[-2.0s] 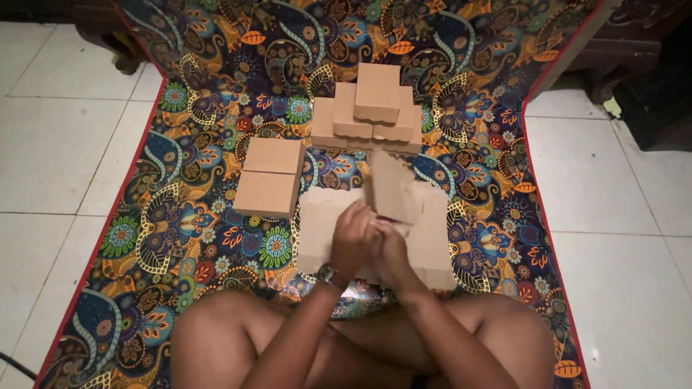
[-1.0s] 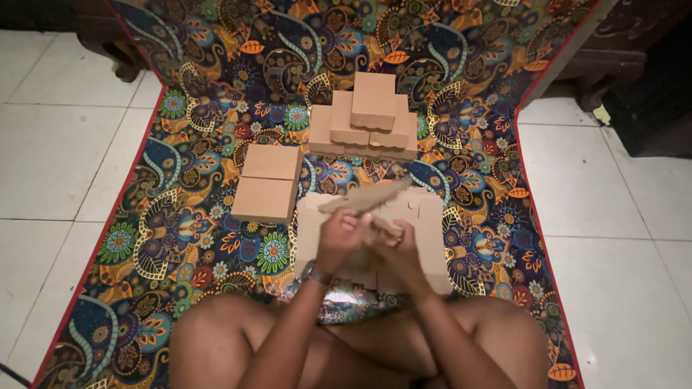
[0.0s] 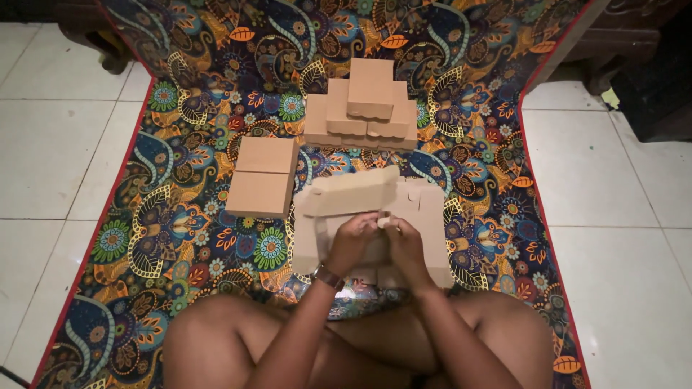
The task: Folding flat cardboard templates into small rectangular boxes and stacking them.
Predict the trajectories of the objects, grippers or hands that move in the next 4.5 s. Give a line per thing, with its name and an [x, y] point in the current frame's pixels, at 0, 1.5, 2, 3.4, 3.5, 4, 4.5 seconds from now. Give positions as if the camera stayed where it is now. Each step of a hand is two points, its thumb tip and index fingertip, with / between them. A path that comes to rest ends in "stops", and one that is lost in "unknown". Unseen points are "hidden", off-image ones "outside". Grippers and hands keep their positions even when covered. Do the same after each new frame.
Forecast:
brown cardboard box with scalloped lid: [353, 218] [365, 224] [385, 227] [390, 224] [390, 223] [391, 223] [367, 226]
left hand: [377, 224]/[377, 213] [340, 204]/[343, 198] [365, 208]/[367, 208] [383, 218]/[375, 212] [384, 217]/[372, 207] [386, 215]/[380, 205] [331, 191]/[324, 185]
right hand: [387, 225]/[381, 230] [387, 212]/[392, 209] [384, 217]/[385, 220] [384, 220]/[386, 215] [381, 220]/[390, 215] [380, 215]/[387, 211] [406, 206]/[407, 208]

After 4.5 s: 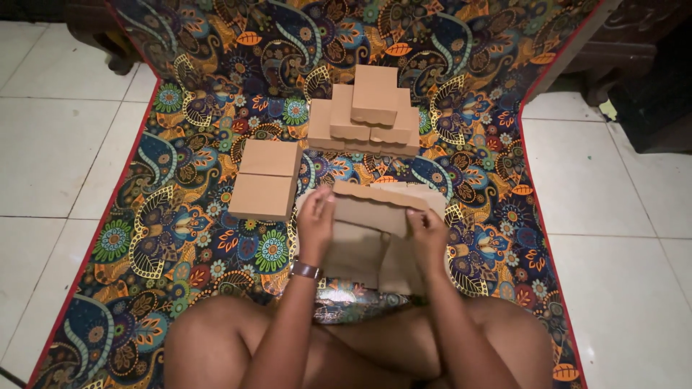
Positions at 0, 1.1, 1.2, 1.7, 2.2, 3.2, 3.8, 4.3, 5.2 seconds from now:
brown cardboard box with scalloped lid: [370, 232] [357, 215] [358, 212] [362, 219] [368, 221] [360, 233] [370, 220] [360, 219] [254, 244]
left hand: [335, 197]/[328, 190] [379, 224]/[377, 212] [386, 225]/[383, 215] [359, 213]/[349, 200] [341, 211]/[340, 199] [323, 227]/[333, 221] [351, 236]/[346, 216] [346, 225]/[330, 217] [235, 246]/[223, 238]
right hand: [408, 213]/[409, 215] [383, 221]/[384, 214] [383, 222]/[393, 208] [382, 232]/[402, 198] [408, 213]/[411, 186] [390, 249]/[382, 229] [380, 240]/[387, 219] [369, 251]/[370, 222] [377, 239]/[388, 208]

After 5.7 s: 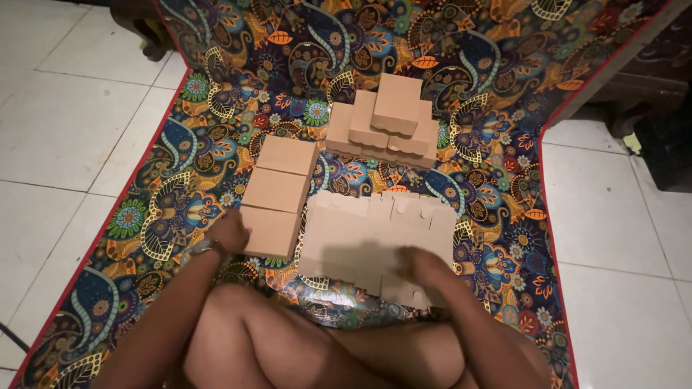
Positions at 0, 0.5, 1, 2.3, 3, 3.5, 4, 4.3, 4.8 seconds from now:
flat cardboard box template: [376, 246] [376, 246] [381, 247] [435, 228] [395, 231] [393, 228] stops
left hand: [247, 230]/[237, 223] [249, 230]/[233, 225] [254, 218]/[237, 211] [379, 270]/[387, 261] [353, 240]/[341, 231] [368, 258]/[372, 250] [369, 266]/[370, 246] [369, 268]/[370, 252] [355, 237]/[339, 209]
right hand: [394, 270]/[399, 251] [397, 302]/[392, 278] [405, 293]/[406, 286] [420, 245]/[425, 246] [425, 263]/[429, 250] [402, 278]/[396, 254] [399, 281]/[396, 259] [403, 279]/[384, 254] [398, 284]/[373, 265]

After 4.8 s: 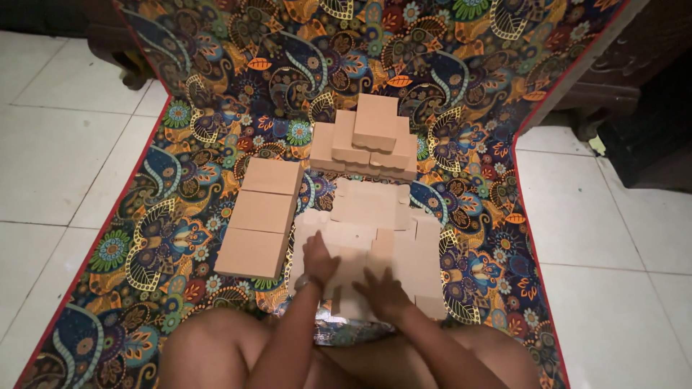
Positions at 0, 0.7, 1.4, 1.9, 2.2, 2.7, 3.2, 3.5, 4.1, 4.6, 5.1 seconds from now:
flat cardboard box template: [365, 245] [367, 245] [367, 250] [367, 255] [368, 284] [368, 279] [365, 278] [361, 272] [362, 274] [367, 252] [361, 251]
left hand: [336, 259]/[318, 232] [354, 266]/[352, 252] [361, 260]/[353, 252] [345, 254]/[340, 242] [335, 268]/[329, 269] [339, 244]/[343, 243] [343, 256]/[347, 246] [342, 238]/[331, 230] [351, 246]/[340, 224] [358, 237]/[347, 213] [328, 307]/[332, 282]
right hand: [381, 303]/[356, 286] [385, 303]/[355, 287] [392, 269]/[388, 248] [386, 254]/[387, 252] [394, 278]/[393, 274] [393, 255]/[388, 245] [386, 256]/[382, 250] [390, 239]/[399, 235] [374, 246]/[382, 228] [398, 230]/[407, 217] [380, 304]/[378, 299]

